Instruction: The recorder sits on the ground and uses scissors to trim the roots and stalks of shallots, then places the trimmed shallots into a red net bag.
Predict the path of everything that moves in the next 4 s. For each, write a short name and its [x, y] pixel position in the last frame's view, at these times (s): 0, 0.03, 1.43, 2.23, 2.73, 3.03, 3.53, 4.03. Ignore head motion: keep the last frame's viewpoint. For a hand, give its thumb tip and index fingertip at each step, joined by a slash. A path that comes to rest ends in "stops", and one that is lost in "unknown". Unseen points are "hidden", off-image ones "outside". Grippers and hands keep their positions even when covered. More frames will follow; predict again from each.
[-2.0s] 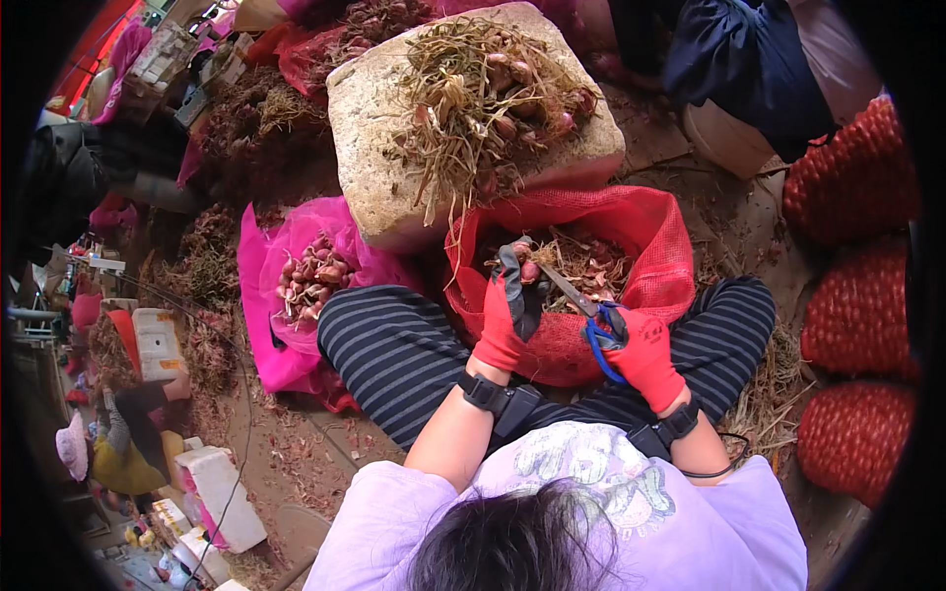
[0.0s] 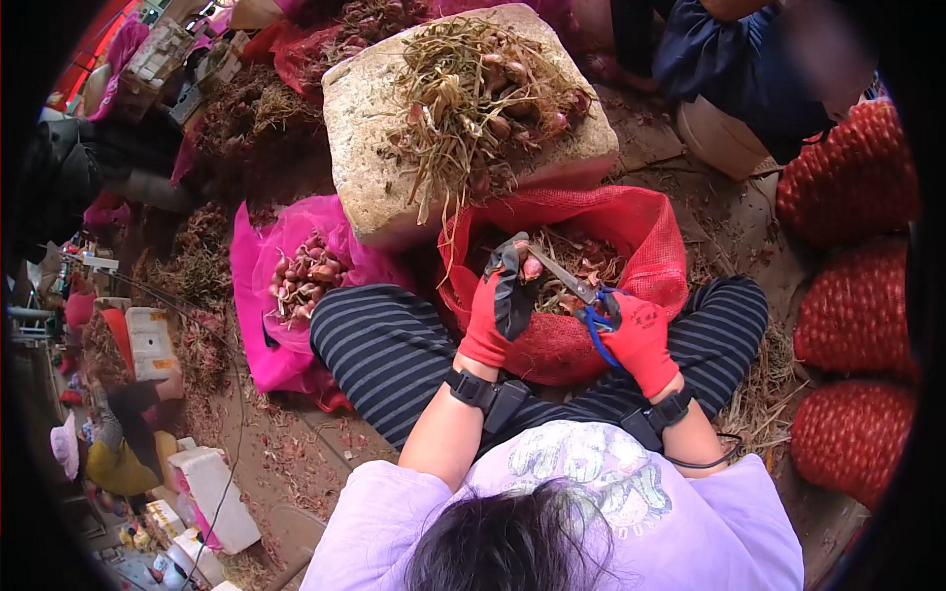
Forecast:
blue-handled scissors: [588, 298] [588, 298] [592, 250] [610, 242] [623, 238] [641, 230] [587, 243] [607, 239]
small pink shallot cluster: [529, 263] [529, 263] [554, 259] [565, 267] [569, 270] [552, 261] [562, 269] [533, 266]
left hand: [506, 249]/[527, 235] [505, 249]/[525, 235] [544, 266]/[547, 245] [562, 279]/[558, 252] [557, 271]/[565, 262] [553, 266]/[556, 252] [559, 283]/[555, 250] [544, 271]/[538, 239]
right hand: [587, 317]/[604, 304] [588, 318]/[604, 304] [566, 270]/[572, 250] [583, 264]/[587, 248] [590, 270]/[590, 254] [611, 257]/[609, 240] [572, 272]/[577, 243] [587, 268]/[589, 241]

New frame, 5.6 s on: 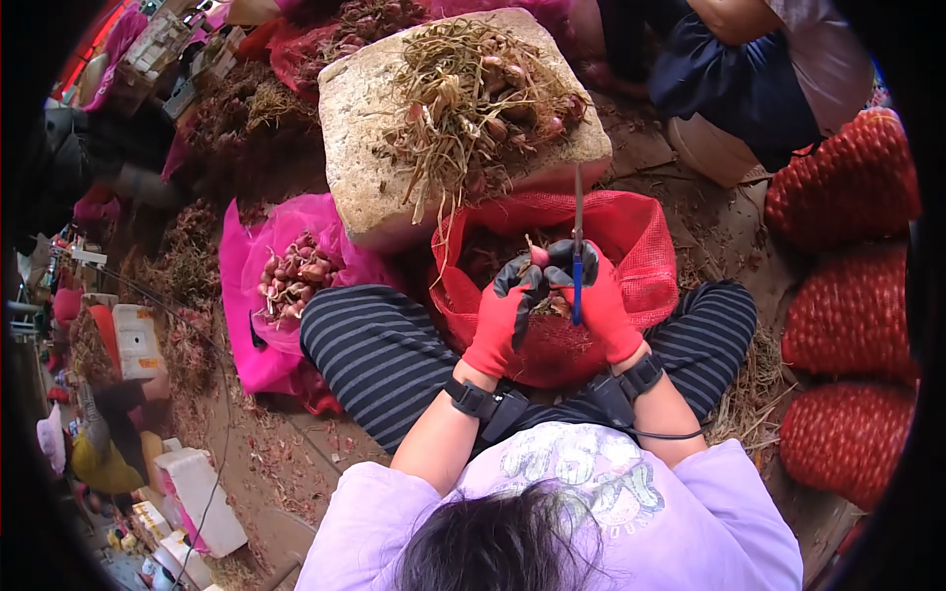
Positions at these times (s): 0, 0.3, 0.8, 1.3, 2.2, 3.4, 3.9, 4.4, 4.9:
blue-handled scissors: [578, 247] [604, 239] [574, 254] [600, 254] [582, 263] [556, 284] [592, 259] [582, 262] [616, 253]
small pink shallot cluster: [540, 259] [545, 259] [545, 275] [511, 261] [550, 278] [535, 302] [556, 286] [542, 258] [415, 226]
left hand: [537, 275]/[545, 258] [539, 272]/[554, 268] [543, 274]/[548, 279] [488, 246]/[516, 240] [535, 269]/[550, 257] [539, 294]/[548, 283] [555, 293]/[562, 272] [541, 271]/[537, 241] [429, 261]/[389, 230]
right hand: [549, 271]/[557, 255] [566, 271]/[568, 253] [557, 284]/[563, 267] [584, 273]/[585, 253] [561, 281]/[569, 266] [567, 294]/[570, 268] [579, 278]/[579, 255] [567, 290]/[569, 275] [600, 278]/[601, 256]

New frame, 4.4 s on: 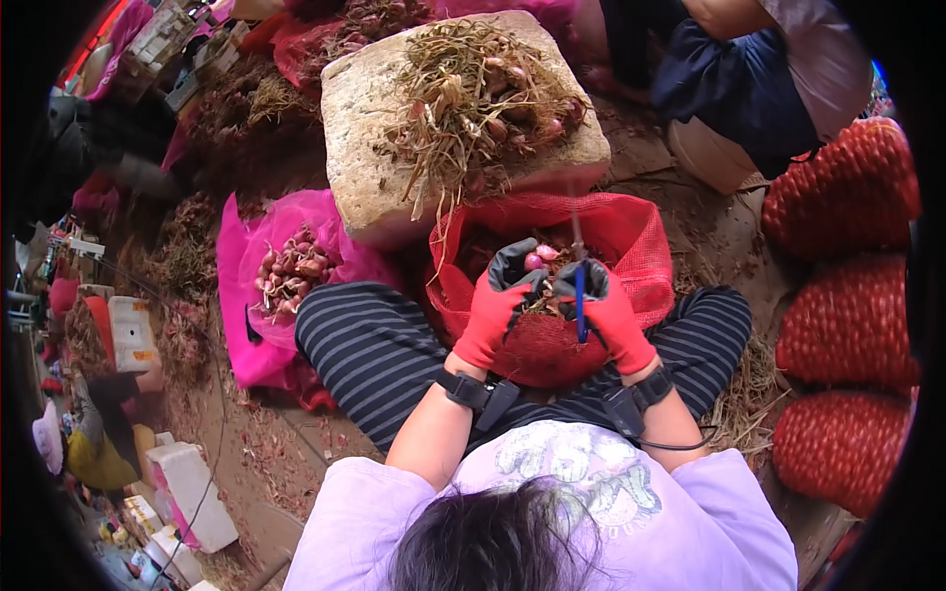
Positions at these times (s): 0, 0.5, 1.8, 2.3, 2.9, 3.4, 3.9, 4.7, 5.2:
blue-handled scissors: [579, 263] [613, 256] [647, 165] [561, 137] [579, 107] [609, 173] [616, 204] [597, 223] [629, 232]
small pink shallot cluster: [540, 259] [415, 222] hidden hidden hidden hidden hidden hidden hidden
large shallot cluster with dry skin: hidden hidden [576, 108] [576, 108] [573, 150] [569, 190] [558, 221] [560, 243] [561, 237]
left hand: [538, 271]/[535, 241] [428, 257]/[390, 225] [480, 152]/[472, 122] [500, 171]/[513, 163] [529, 204]/[538, 194] [559, 213]/[549, 183] [546, 233]/[545, 208] [545, 259]/[539, 239] [546, 248]/[542, 241]
right hand: [563, 291]/[566, 276] [597, 280]/[598, 258] [612, 181]/[611, 166] [546, 153]/[547, 136] [572, 135]/[580, 111] [602, 189]/[589, 185] [586, 235]/[582, 210] [563, 262]/[566, 233] [576, 265]/[576, 255]

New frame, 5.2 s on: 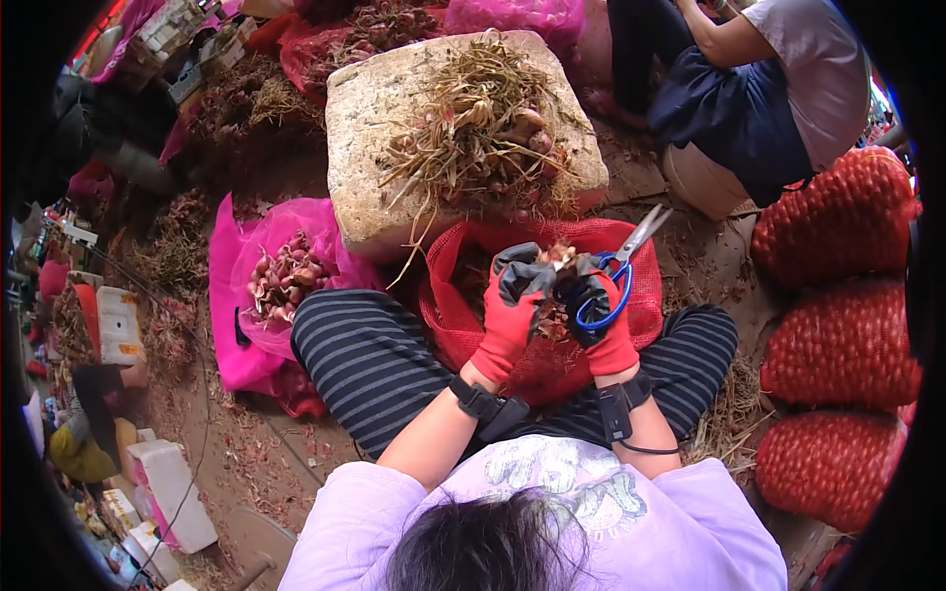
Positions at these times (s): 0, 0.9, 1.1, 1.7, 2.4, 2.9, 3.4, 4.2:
blue-handled scissors: [622, 257] [571, 272] [573, 283] [555, 289] [582, 269] [594, 276] [622, 258] [603, 259]
large shallot cluster with dry skin: [557, 260] [557, 286] [559, 297] [536, 304] [557, 291] [559, 295] [587, 274] [565, 281]
left hand: [542, 270]/[538, 263] [550, 293]/[549, 295] [545, 290]/[546, 291] [541, 309]/[531, 291] [545, 297]/[540, 281] [540, 302]/[538, 303] [544, 299]/[540, 295] [545, 286]/[544, 288]
right hand: [569, 287]/[569, 277] [567, 296]/[575, 267] [561, 312]/[565, 284] [553, 308]/[569, 279] [556, 303]/[568, 279] [564, 312]/[575, 278] [593, 281]/[590, 265] [573, 280]/[556, 274]

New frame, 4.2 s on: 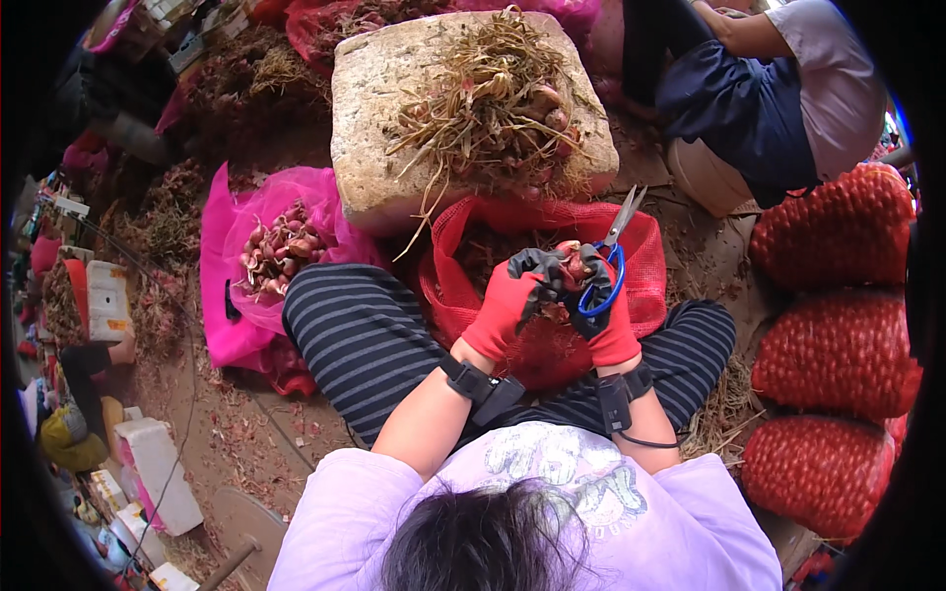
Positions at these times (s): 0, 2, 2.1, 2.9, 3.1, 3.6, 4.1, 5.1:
blue-handled scissors: [609, 244] [627, 230] [623, 233] [617, 237] [610, 239] [613, 251] [576, 259] [577, 261]
large shallot cluster with dry skin: [572, 263] [587, 259] [583, 260] [549, 261] [540, 263] [547, 254] [558, 281] [547, 288]
left hand: [550, 268]/[548, 270] [566, 269]/[554, 226] [567, 272]/[558, 231] [549, 277]/[556, 262] [531, 267]/[546, 251] [543, 276]/[544, 248] [559, 304]/[558, 270] [546, 291]/[550, 272]
right hand: [578, 263]/[561, 256] [597, 242]/[589, 257] [595, 244]/[586, 258] [571, 265]/[575, 245] [567, 264]/[574, 244] [576, 273]/[581, 255] [562, 284]/[578, 260] [562, 285]/[577, 251]

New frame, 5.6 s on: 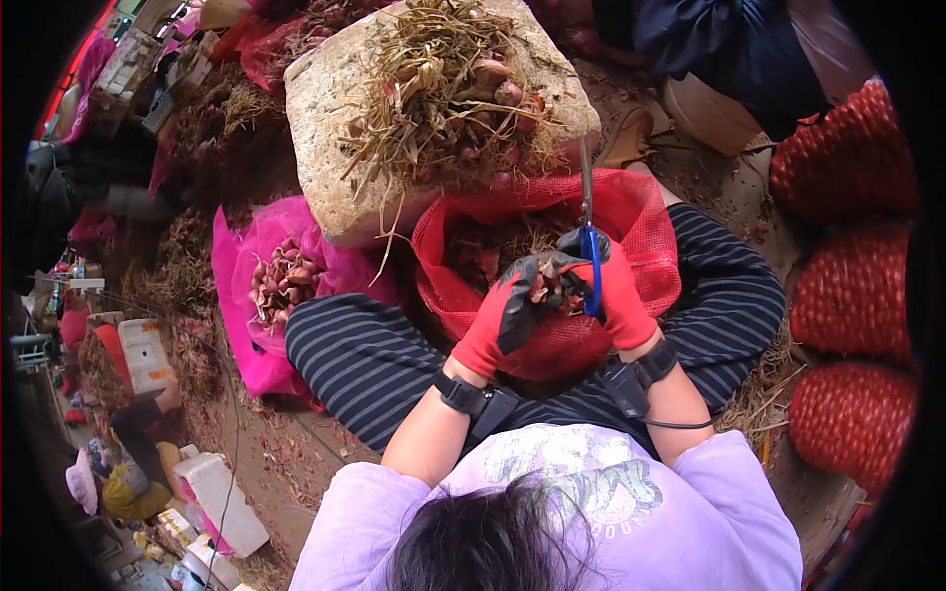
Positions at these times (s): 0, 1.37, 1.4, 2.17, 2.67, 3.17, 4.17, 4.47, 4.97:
blue-handled scissors: [588, 226] [597, 238] [596, 238] [612, 232] [560, 242] [620, 234] [605, 236] [585, 241] [572, 242]
large shallot cluster with dry skin: [548, 279] [558, 278] [558, 278] [548, 285] [540, 286] [520, 278] [563, 267] [560, 276] [536, 263]
left hand: [548, 287]/[553, 275] [536, 262]/[557, 267] [540, 265]/[559, 269] [529, 264]/[554, 266] [533, 262]/[552, 269] [505, 263]/[510, 266] [527, 263]/[528, 229] [556, 292]/[554, 252] [543, 275]/[541, 249]
right hand: [558, 266]/[559, 247] [566, 269]/[574, 251] [566, 270]/[574, 252] [575, 264]/[582, 239] [546, 272]/[560, 247] [585, 264]/[589, 251] [581, 263]/[577, 255] [568, 268]/[559, 273] [561, 269]/[566, 243]

